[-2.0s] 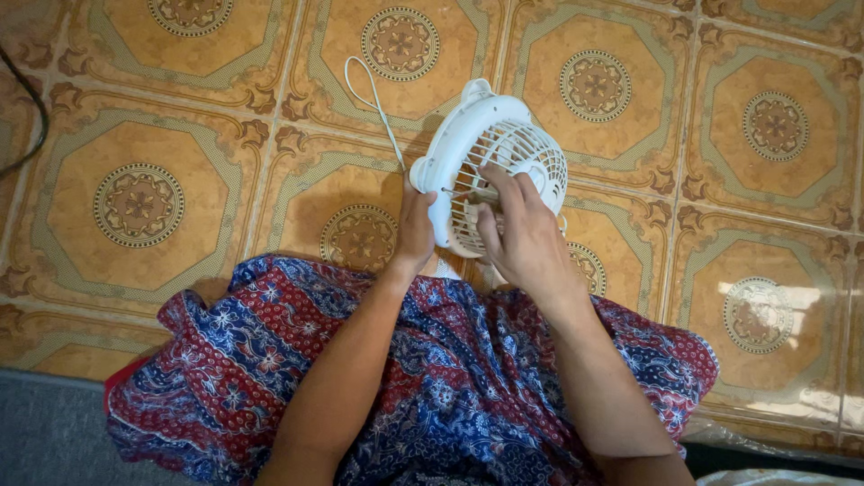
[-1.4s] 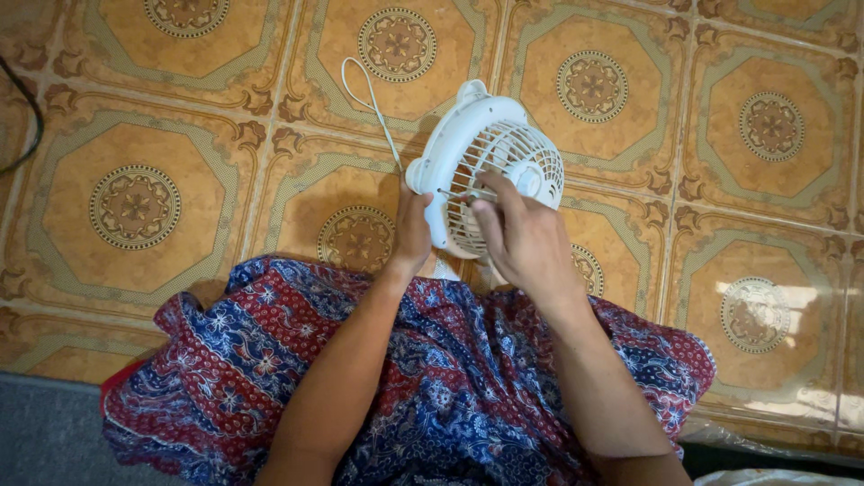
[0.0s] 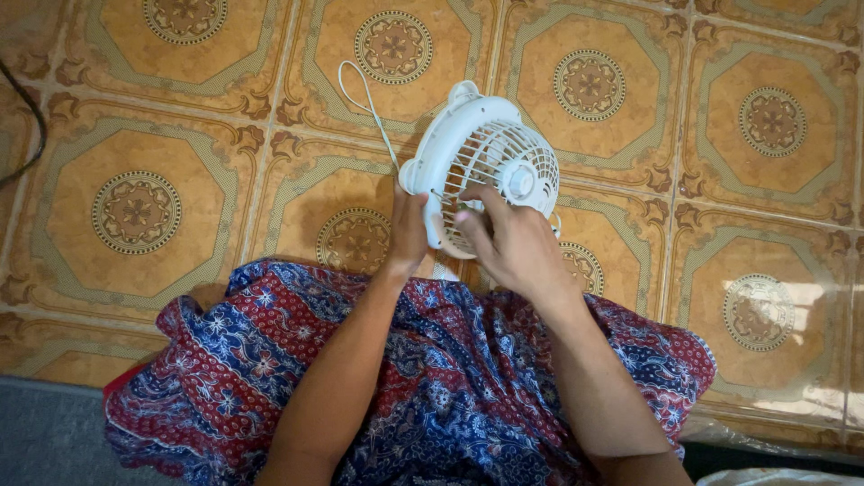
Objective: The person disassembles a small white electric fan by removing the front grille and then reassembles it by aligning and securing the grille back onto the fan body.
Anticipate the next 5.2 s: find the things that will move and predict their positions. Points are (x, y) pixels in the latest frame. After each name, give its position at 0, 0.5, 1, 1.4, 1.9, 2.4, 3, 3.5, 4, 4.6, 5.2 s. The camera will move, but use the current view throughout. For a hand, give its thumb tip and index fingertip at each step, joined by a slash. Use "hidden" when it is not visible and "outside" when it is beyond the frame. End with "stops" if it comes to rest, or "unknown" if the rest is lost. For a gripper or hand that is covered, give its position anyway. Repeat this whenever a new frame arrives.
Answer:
right hand: (465, 216)/(469, 198) (462, 215)/(479, 200) (467, 214)/(479, 204) (460, 223)/(478, 203) (461, 224)/(468, 212) (461, 220)/(464, 206) (467, 222)/(464, 200) (461, 219)/(458, 195) (463, 208)/(466, 187) (461, 217)/(454, 193) (460, 226)/(448, 201)

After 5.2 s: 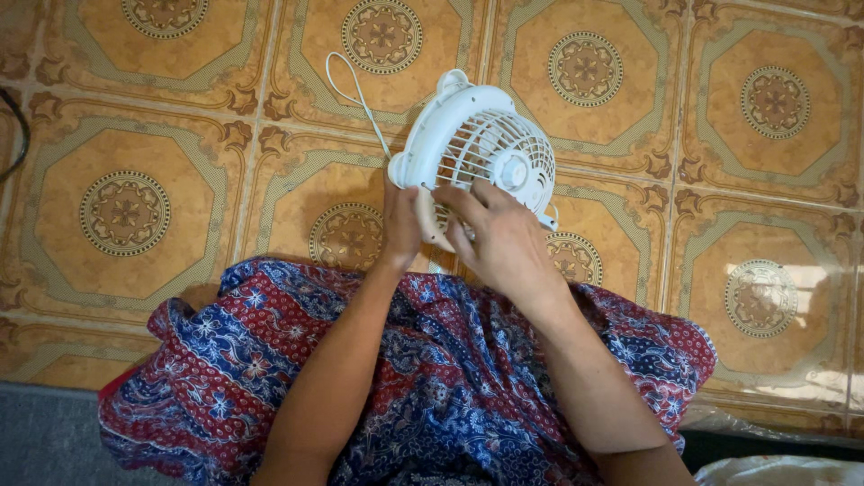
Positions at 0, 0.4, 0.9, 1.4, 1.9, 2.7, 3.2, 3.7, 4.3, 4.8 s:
white fan body with blades and rear cage: (481, 161) (480, 160) (475, 163) (466, 168) (460, 167) (470, 162) (489, 153) (504, 144) (530, 147) (510, 139)
white bear-face front grille: (419, 138) (417, 137) (414, 137) (400, 136) (392, 136) (411, 131) (430, 128) (467, 125) (504, 131) (491, 125)
small screwdriver: (436, 190) (447, 191) (458, 195) (585, 157) (559, 186) (572, 190) (585, 194) stops
left hand: (411, 189)/(409, 159) (411, 188)/(407, 159) (406, 187)/(403, 159) (404, 181)/(392, 157) (393, 179)/(379, 156) (423, 185)/(402, 152) (437, 190)/(415, 159) (466, 185)/(440, 146) (491, 187)/(480, 141) (503, 193)/(515, 142)
right hand: (454, 221)/(442, 196) (459, 205)/(450, 178) (473, 212)/(468, 191) (581, 175)/(590, 166) (560, 196)/(567, 195) (559, 162)/(554, 150) (477, 193)/(462, 177) (514, 188)/(492, 175) (533, 187)/(510, 173) (533, 188)/(513, 174)

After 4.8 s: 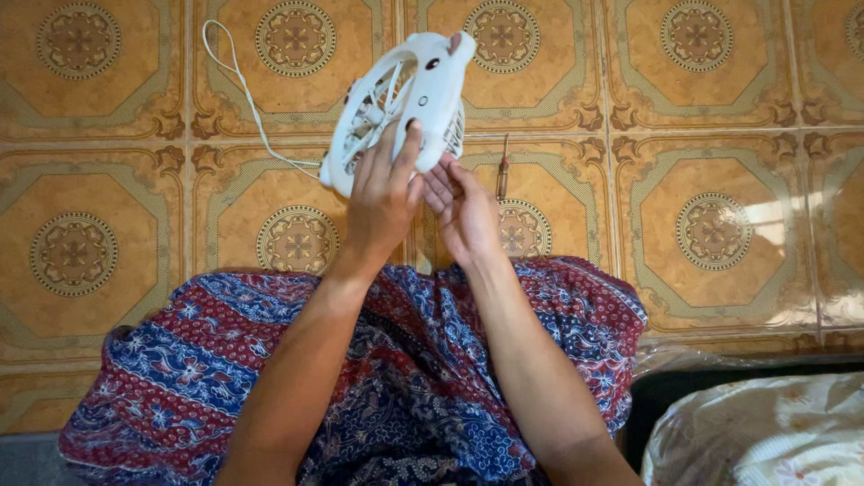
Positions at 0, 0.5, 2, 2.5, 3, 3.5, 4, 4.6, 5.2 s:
white fan body with blades and rear cage: (413, 121) (380, 127) (373, 118) (372, 116) (373, 114) (372, 114) (368, 116) (379, 120) (374, 127)
white bear-face front grille: (391, 111) (378, 120) (371, 104) (370, 104) (368, 106) (366, 106) (364, 106) (373, 110) (355, 126)
left hand: (422, 176)/(415, 123) (418, 188)/(439, 148) (432, 178)/(410, 140) (425, 178)/(408, 140) (426, 184)/(407, 142) (425, 186)/(407, 143) (422, 190)/(405, 150) (406, 179)/(384, 144) (278, 170)/(280, 160)
right hand: (458, 166)/(438, 155) (447, 174)/(433, 163) (450, 178)/(441, 174) (444, 173)/(440, 168) (445, 166)/(440, 159) (447, 164)/(442, 161) (487, 157)/(461, 154) (457, 150)/(451, 144) (439, 149)/(434, 140)

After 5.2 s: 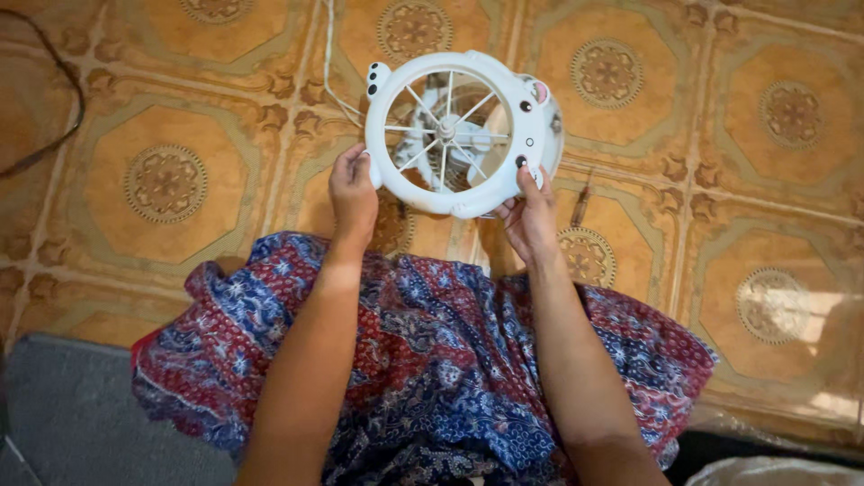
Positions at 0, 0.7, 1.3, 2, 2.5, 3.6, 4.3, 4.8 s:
white bear-face front grille: (448, 131) (446, 152) (433, 158) (432, 139) (470, 128) (459, 105) (484, 146) (510, 135)
left hand: (364, 156)/(366, 146) (353, 139)/(357, 131) (341, 148)/(349, 151) (335, 152)/(354, 154) (368, 153)/(361, 142) (519, 253)/(485, 171) (395, 157)/(414, 148) (441, 166)/(408, 137)
right hand: (527, 170)/(522, 160) (547, 158)/(529, 149) (527, 154)/(514, 151) (517, 166)/(530, 137) (546, 160)/(535, 144) (475, 208)/(485, 191) (543, 174)/(577, 143) (585, 177)/(575, 169)

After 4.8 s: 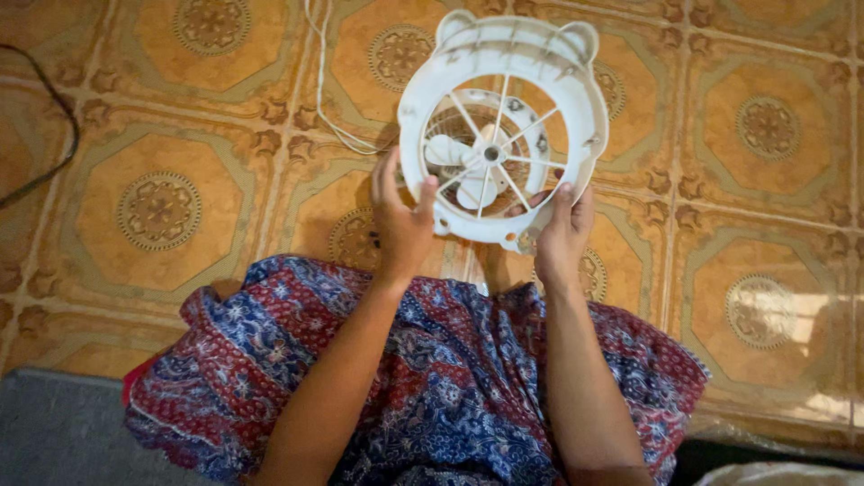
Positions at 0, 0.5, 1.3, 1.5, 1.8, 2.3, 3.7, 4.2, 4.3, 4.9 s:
white bear-face front grille: (494, 146) (632, 117) (626, 200) (627, 201) (628, 204) (630, 206) (639, 198) stops
small black plastic clips: (375, 239) (375, 239) (375, 239) (375, 239) (375, 239) (375, 239) (370, 223) (371, 226) (371, 222) (481, 224)
left hand: (428, 177)/(395, 150) (634, 185)/(629, 159) (601, 179)/(583, 172) (592, 209)/(574, 163) (595, 222)/(575, 171) (599, 226)/(589, 175) (359, 226)/(367, 209) (356, 223)/(360, 214) (360, 228)/(359, 218) (473, 220)/(471, 210)
right hand: (567, 183)/(557, 176) (596, 205)/(625, 185) (671, 240)/(714, 221) (667, 241)/(714, 226) (651, 251)/(700, 247) (640, 251)/(686, 237) (375, 234)/(370, 217) (379, 232)/(374, 215) (382, 231)/(381, 218) (487, 235)/(485, 226)

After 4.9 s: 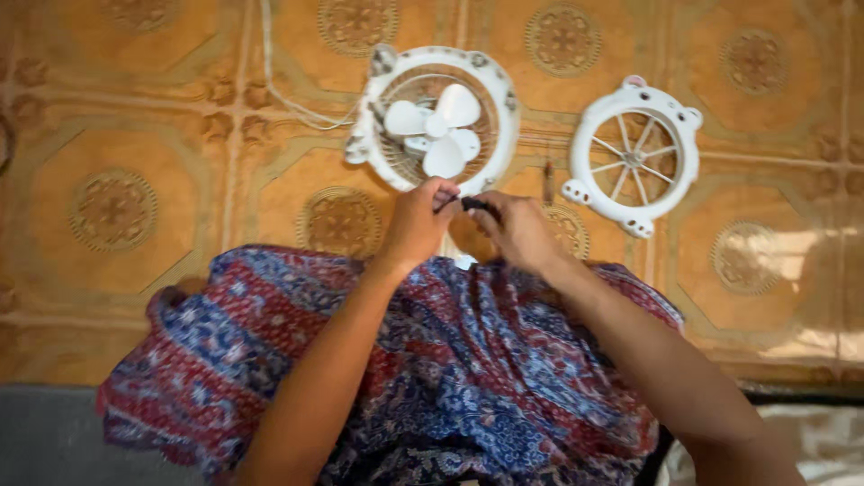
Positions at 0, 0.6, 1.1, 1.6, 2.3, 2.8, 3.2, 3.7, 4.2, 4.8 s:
white fan body with blades and rear cage: (436, 123) (436, 123) (436, 123) (436, 123) (430, 126) (431, 122) (431, 119) (436, 130) (442, 140) (440, 144)
small black plastic clips: (470, 204) (578, 173) (571, 158) (563, 153) (556, 143) stops
left hand: (461, 201)/(457, 190) (539, 211)/(540, 193) (541, 197)/(537, 174) (549, 209)/(545, 185) (370, 135)/(346, 107) (375, 169)/(373, 168) (433, 200)/(424, 200) (396, 173)/(380, 183) (383, 183)/(382, 190) (386, 188)/(388, 195)
right hand: (476, 216)/(474, 206) (574, 186)/(579, 183) (564, 163)/(566, 170) (568, 169)/(576, 164) (474, 177)/(475, 181) (497, 161)/(490, 158) (506, 157)/(495, 153) (482, 185)/(480, 172) (500, 187)/(491, 175) (507, 184)/(496, 187)

